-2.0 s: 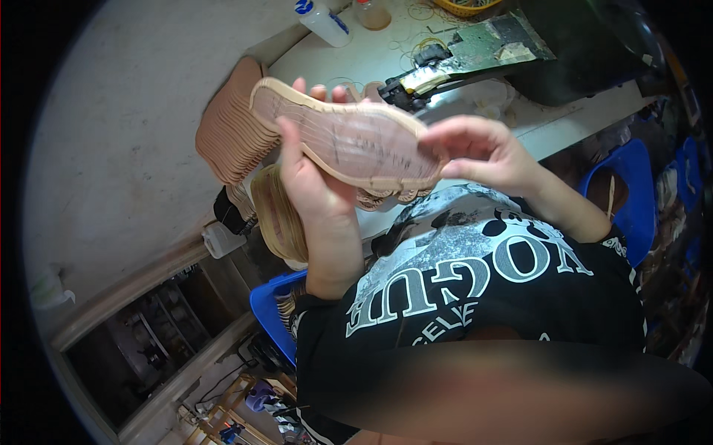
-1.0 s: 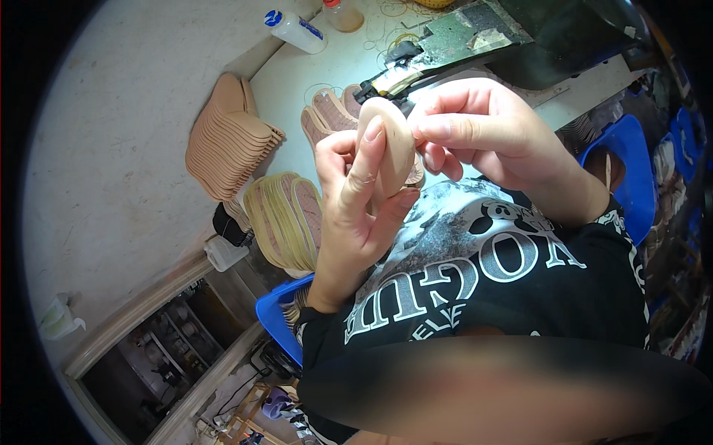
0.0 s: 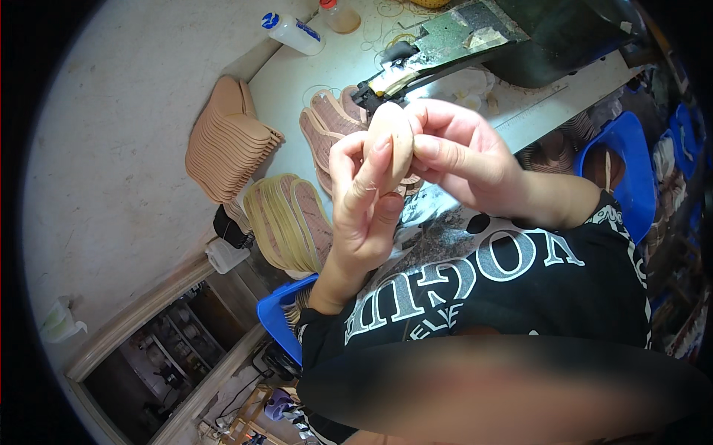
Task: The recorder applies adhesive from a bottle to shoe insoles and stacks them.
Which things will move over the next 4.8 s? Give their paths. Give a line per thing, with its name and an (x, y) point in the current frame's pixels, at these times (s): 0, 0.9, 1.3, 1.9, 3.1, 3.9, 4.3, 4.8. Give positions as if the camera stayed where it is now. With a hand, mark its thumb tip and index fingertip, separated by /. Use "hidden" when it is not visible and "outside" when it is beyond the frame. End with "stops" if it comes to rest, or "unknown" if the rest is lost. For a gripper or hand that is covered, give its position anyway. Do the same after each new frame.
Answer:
pink insole with tan edging: (390, 147) (390, 201) (382, 194) (345, 195) (362, 188) (328, 215) (349, 200) (367, 184)
left hand: (400, 195)/(383, 132) (371, 170)/(413, 167) (373, 177)/(404, 155) (380, 191)/(343, 145) (359, 166)/(355, 147) (291, 200)/(323, 171) (317, 189)/(361, 157) (341, 165)/(365, 135)
right hand: (418, 141)/(404, 145) (400, 133)/(411, 119) (408, 131)/(410, 126) (428, 119)/(436, 122) (448, 133)/(387, 119) (424, 174)/(433, 183) (411, 175)/(421, 186) (409, 187)/(411, 190)

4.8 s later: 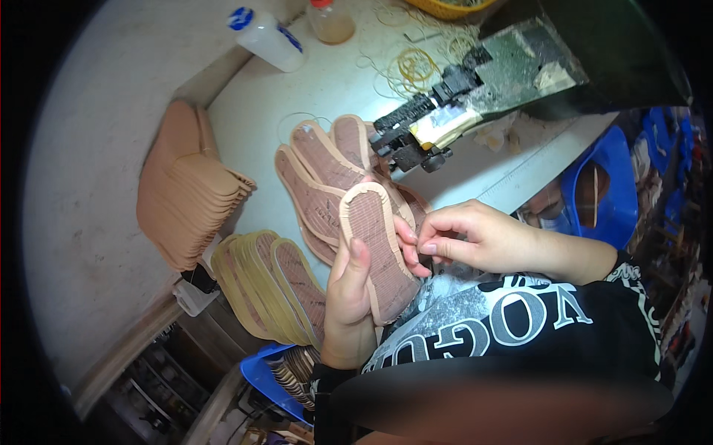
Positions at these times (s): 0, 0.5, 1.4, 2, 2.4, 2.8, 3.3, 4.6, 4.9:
white glue bottle with blue cap: (269, 40) (269, 40) (269, 40) (281, 36) (217, 128) (253, 172) (268, 168) stops
pink insole with tan edging: (379, 254) (358, 253) (371, 284) (304, 289) (327, 262) (353, 256) (364, 247) (377, 243) (379, 245)
left hand: (349, 237)/(366, 184) (317, 253)/(349, 198) (339, 268)/(346, 211) (253, 284)/(239, 261) (299, 253)/(251, 214) (320, 243)/(265, 196) (330, 230)/(276, 187) (337, 221)/(283, 182) (336, 222)/(284, 181)
right hand: (427, 250)/(427, 252) (416, 258)/(415, 259) (390, 201)/(344, 159) (279, 46)/(285, 6) (266, 129)/(210, 95) (313, 157)/(235, 152) (328, 147)/(248, 149) stops

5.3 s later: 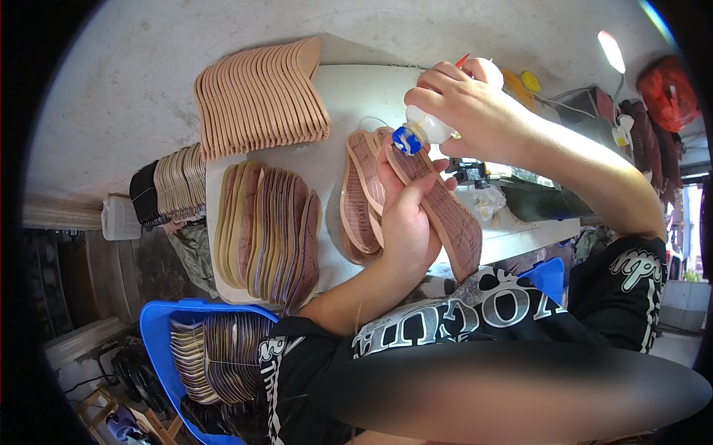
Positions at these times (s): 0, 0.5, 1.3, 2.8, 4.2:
white glue bottle with blue cap: (431, 120) (430, 116) (394, 68) stops
pink insole with tan edging: (440, 209) (436, 204) (396, 202) (476, 256) (473, 241)
left hand: (432, 177)/(399, 136) (423, 174)/(400, 136) (380, 163)/(353, 132) (505, 241)/(494, 185) (491, 253)/(504, 237)
right hand: (452, 136)/(418, 105) (445, 137)/(413, 101) (387, 70)/(403, 56) (508, 206)/(493, 192) (526, 242)/(518, 234)

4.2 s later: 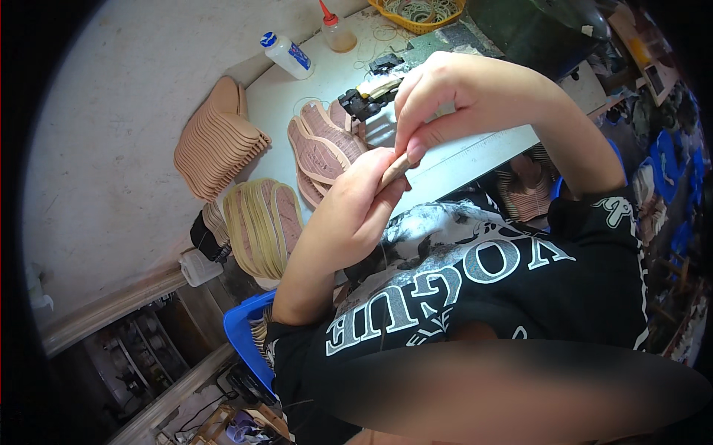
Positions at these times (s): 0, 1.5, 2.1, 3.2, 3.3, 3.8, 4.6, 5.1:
pink insole with tan edging: (394, 172) (389, 188) (389, 190) (294, 171) stops
pink insole with yellowish edging: (287, 222) (287, 222) (287, 222) (287, 215) (281, 210) (267, 219) (358, 157) (344, 123)
left hand: (395, 182)/(410, 155) (399, 191)/(418, 165) (398, 183)/(416, 158) (305, 234)/(289, 215) (309, 233)/(294, 215) (277, 217)/(271, 213) (353, 128)/(354, 117) (343, 97)/(338, 92)
right hand: (418, 154)/(409, 148) (417, 149)/(413, 143) (411, 149)/(410, 141) (406, 158)/(414, 170) (403, 177)/(407, 181) (423, 163)/(429, 175) (370, 153)/(366, 163) (375, 152)/(374, 157)

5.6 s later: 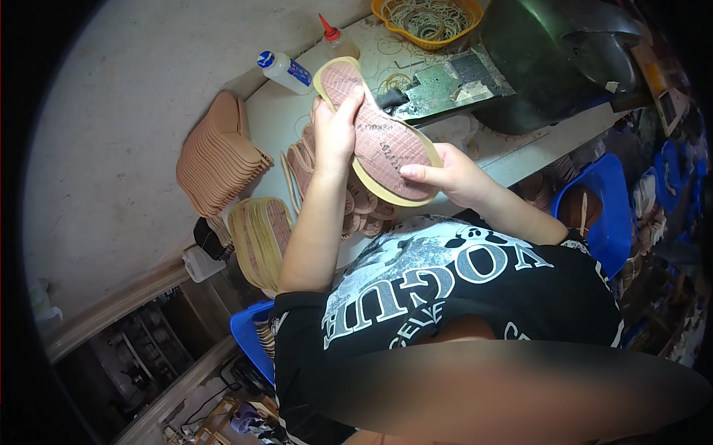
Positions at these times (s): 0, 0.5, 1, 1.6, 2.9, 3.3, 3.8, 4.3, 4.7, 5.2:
pink insole with yellowish edging: (377, 136) (370, 131) (360, 134) (353, 137) (389, 180) (387, 156) (375, 140) (347, 105) (346, 98) (362, 118)
left hand: (356, 91)/(351, 87) (352, 77)/(337, 80) (360, 136)/(355, 108) (354, 127)/(344, 118) (372, 134)/(367, 160) (368, 126)/(352, 145) (344, 96)/(333, 126) (309, 96)/(282, 88) (308, 76)/(291, 72) (357, 120)/(358, 101)
right hand: (406, 173)/(389, 165) (388, 173)/(374, 176) (372, 149)/(357, 158) (373, 129)/(357, 143) (386, 177)/(379, 172) (401, 177)/(395, 176) (408, 176)/(393, 184) (388, 142)/(373, 149) (386, 139)/(372, 147) (382, 130)/(368, 148)

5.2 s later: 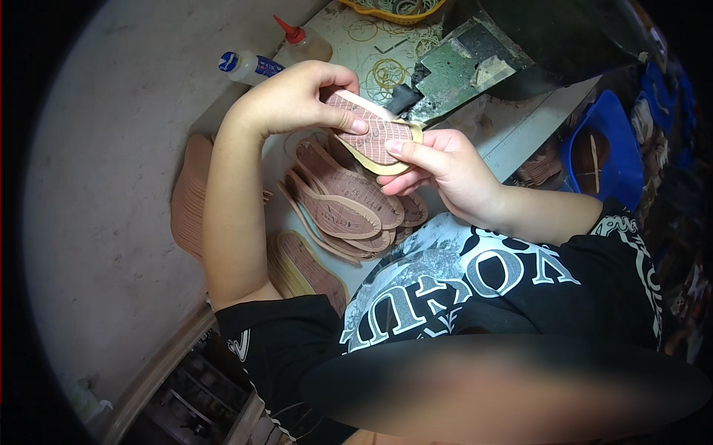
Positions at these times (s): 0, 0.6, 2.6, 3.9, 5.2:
pink insole with yellowish edging: (368, 131) (363, 144) (381, 174) (379, 180) (449, 176)
left hand: (357, 130)/(350, 105) (356, 140)/(344, 138) (371, 169)/(344, 140) (394, 141)/(370, 156) (392, 128)/(387, 177)
right hand: (395, 139)/(381, 162) (389, 130)/(377, 154) (405, 191)/(380, 192) (419, 132)/(399, 150) (473, 203)/(465, 201)

